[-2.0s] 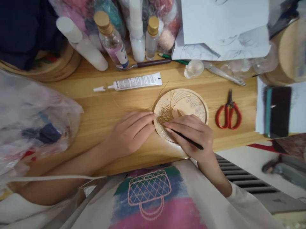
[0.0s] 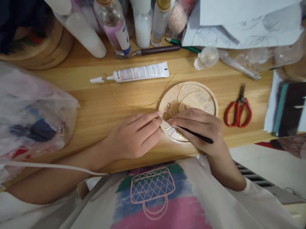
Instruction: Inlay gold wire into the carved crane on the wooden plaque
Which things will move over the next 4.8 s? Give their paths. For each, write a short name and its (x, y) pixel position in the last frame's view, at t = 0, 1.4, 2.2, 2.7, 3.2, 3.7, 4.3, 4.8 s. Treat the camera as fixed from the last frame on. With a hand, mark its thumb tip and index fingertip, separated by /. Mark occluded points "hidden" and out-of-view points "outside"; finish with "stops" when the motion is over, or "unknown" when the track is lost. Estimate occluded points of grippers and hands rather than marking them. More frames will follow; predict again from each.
black tweezers: (192, 132) (196, 138) (189, 132) stops
right hand: (177, 128)/(168, 127) (178, 130)/(178, 124) (172, 127)/(172, 124) (173, 127)/(172, 124) stops

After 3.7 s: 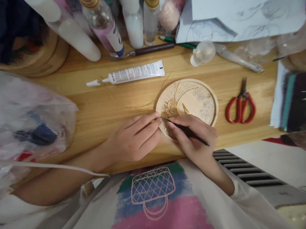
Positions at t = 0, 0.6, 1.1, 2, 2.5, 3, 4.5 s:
black tweezers: (187, 132) (186, 132) (187, 132) (187, 131) (187, 131) (188, 131) (233, 142)
left hand: (158, 137)/(157, 133) (158, 135)/(157, 132) (158, 136)/(158, 132) (158, 137)/(158, 133) (158, 136)/(158, 133) (158, 137)/(158, 133) (99, 127)/(107, 130)
right hand: (170, 127)/(169, 124) (169, 127)/(166, 125) (170, 127)/(167, 125) (171, 127)/(167, 123) (170, 125)/(168, 124) (171, 126)/(167, 123) (209, 132)/(210, 132)

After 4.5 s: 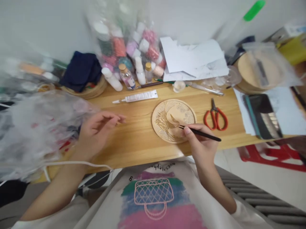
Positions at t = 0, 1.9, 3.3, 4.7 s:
black tweezers: (200, 133) (206, 144) (204, 103) (186, 101)
left hand: (120, 117)/(122, 120) (122, 185)/(118, 179) (115, 183)/(124, 174) (165, 139)/(156, 123)
right hand: (184, 128)/(186, 128) (187, 141)/(189, 139) (183, 109)/(183, 105) (174, 105)/(173, 103)

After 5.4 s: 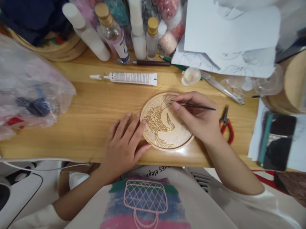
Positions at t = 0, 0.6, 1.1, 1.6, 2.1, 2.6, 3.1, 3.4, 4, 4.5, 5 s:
black tweezers: (193, 106) (191, 106) (191, 106) (191, 106) (191, 106) (191, 106) (191, 105) (191, 106) (191, 105) (190, 106) (201, 104)
left hand: (148, 142)/(144, 122) (152, 146)/(147, 119) (151, 144)/(147, 121) (151, 144)/(145, 120) (150, 143)/(147, 121) (150, 142)/(147, 121) (150, 143)/(147, 118) (150, 142)/(148, 118) (150, 143)/(146, 117) (150, 142)/(147, 121) (128, 109)/(131, 101)
right hand: (172, 106)/(172, 101) (172, 105)/(172, 103) (172, 105)/(172, 102) (172, 105)/(172, 103) (172, 105)/(172, 103) (172, 106)/(172, 103) (172, 106)/(172, 104) (172, 105)/(172, 103) (172, 106)/(172, 104) (173, 106)/(173, 104) (180, 102)/(180, 100)

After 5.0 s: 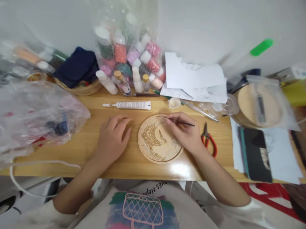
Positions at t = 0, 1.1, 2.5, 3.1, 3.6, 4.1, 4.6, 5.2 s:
black tweezers: (180, 122) (178, 122) (180, 119) (188, 122) (184, 129) (185, 137) stops
thin gold wire strand: hidden hidden hidden (133, 132) (132, 140) (131, 134) hidden hidden
right hand: (166, 121)/(166, 120) (165, 121)/(165, 120) (166, 118)/(167, 117) (172, 118)/(174, 117) (171, 126)/(173, 125) (173, 132)/(175, 129) stops

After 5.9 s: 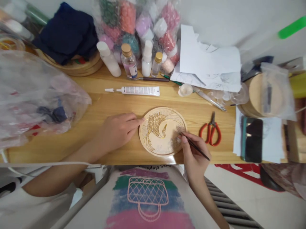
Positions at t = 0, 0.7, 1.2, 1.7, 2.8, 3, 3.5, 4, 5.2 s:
black tweezers: (195, 146) (190, 157) (191, 162) (190, 161) (190, 141) (188, 142) (188, 140) (188, 140) (186, 128)
left hand: (137, 123)/(144, 122) (140, 113)/(145, 117) (148, 108)/(152, 112) (155, 108)/(151, 111) stops
right hand: (182, 139)/(183, 135) (176, 152)/(177, 147) (176, 157)/(176, 151) (177, 156)/(176, 152) (174, 140)/(174, 132) (173, 140)/(172, 133) (174, 138)/(173, 131) (173, 138)/(173, 131) (172, 127)/(171, 119)

